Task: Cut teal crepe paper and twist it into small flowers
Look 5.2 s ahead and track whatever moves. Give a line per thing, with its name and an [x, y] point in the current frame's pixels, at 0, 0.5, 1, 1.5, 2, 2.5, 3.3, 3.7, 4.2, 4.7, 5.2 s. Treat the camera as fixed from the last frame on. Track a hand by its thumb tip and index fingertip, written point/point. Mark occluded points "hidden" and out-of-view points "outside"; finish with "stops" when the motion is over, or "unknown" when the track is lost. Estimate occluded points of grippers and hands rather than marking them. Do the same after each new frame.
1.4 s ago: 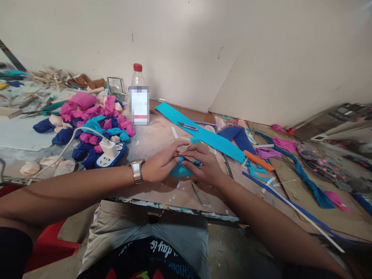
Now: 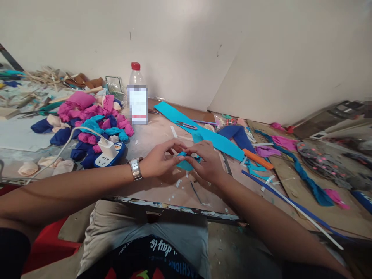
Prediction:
left hand: [186, 158]/[187, 150] [183, 151]/[184, 150] [184, 154]/[184, 152] [184, 153]/[184, 152] [183, 154]/[185, 152] [184, 155]/[187, 147] [184, 157]/[195, 143] [185, 161]/[194, 142] [183, 156]/[184, 142] [186, 157]/[185, 149] [184, 154]/[186, 149]

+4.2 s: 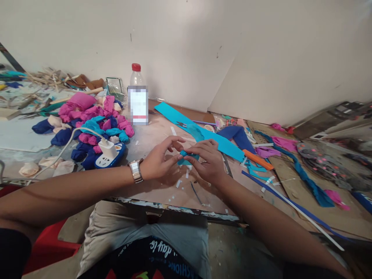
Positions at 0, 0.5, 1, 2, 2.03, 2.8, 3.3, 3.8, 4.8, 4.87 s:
small teal crepe paper piece: [185, 157] [185, 159] [185, 157] [185, 158] [185, 158] [182, 158] [181, 158] [190, 146] [183, 157] [183, 157]
left hand: [183, 156]/[184, 142] [186, 158]/[185, 149] [184, 154]/[186, 149] [186, 160]/[190, 148] [185, 160]/[190, 148] [184, 159]/[190, 144] [184, 158]/[187, 136] [179, 142]/[171, 146] [184, 157]/[184, 149] [184, 157]/[183, 149]
right hand: [184, 155]/[184, 153] [184, 155]/[186, 154] [185, 154]/[188, 155] [184, 156]/[186, 154] [184, 156]/[186, 154] [184, 155]/[186, 155] [183, 157]/[179, 154] [195, 149]/[196, 144] [186, 157]/[184, 153] [185, 157]/[183, 154]

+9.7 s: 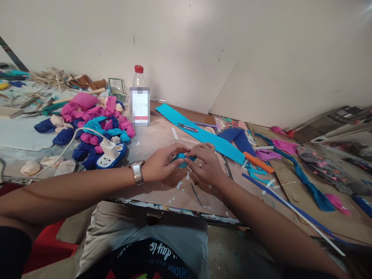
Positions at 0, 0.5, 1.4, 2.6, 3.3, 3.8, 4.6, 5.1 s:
right hand: [185, 158]/[186, 159] [185, 157]/[185, 159] [185, 157]/[186, 160] [187, 157]/[188, 160] [184, 158]/[187, 162] [186, 157]/[188, 158] [185, 160]/[180, 154] [185, 161]/[178, 154]

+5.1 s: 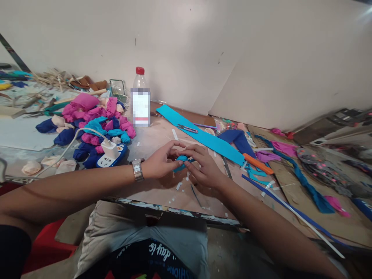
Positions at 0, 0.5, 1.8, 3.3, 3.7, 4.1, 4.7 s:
left hand: [188, 163]/[187, 148] [186, 163]/[189, 150] [182, 170]/[188, 156] [186, 159]/[187, 153] stops
right hand: [185, 162]/[178, 155] [190, 157]/[187, 151] [191, 156]/[193, 152] [186, 158]/[188, 154] stops

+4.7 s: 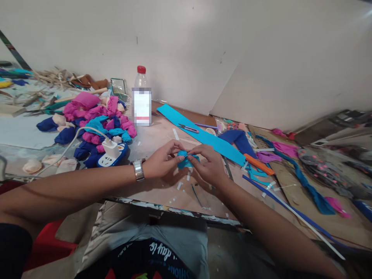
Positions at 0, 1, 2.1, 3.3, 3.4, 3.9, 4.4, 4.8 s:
small teal crepe paper piece: [184, 159] [185, 160] [185, 158] [184, 153] stops
left hand: [188, 157]/[185, 151] [185, 158]/[184, 150] [186, 155]/[184, 147] [185, 157]/[177, 159] [184, 157]/[177, 159] [183, 152]/[178, 154] stops
right hand: [188, 156]/[189, 156] [187, 157]/[189, 157] [187, 158]/[186, 153] [189, 155]/[190, 151] [190, 154]/[191, 150] stops

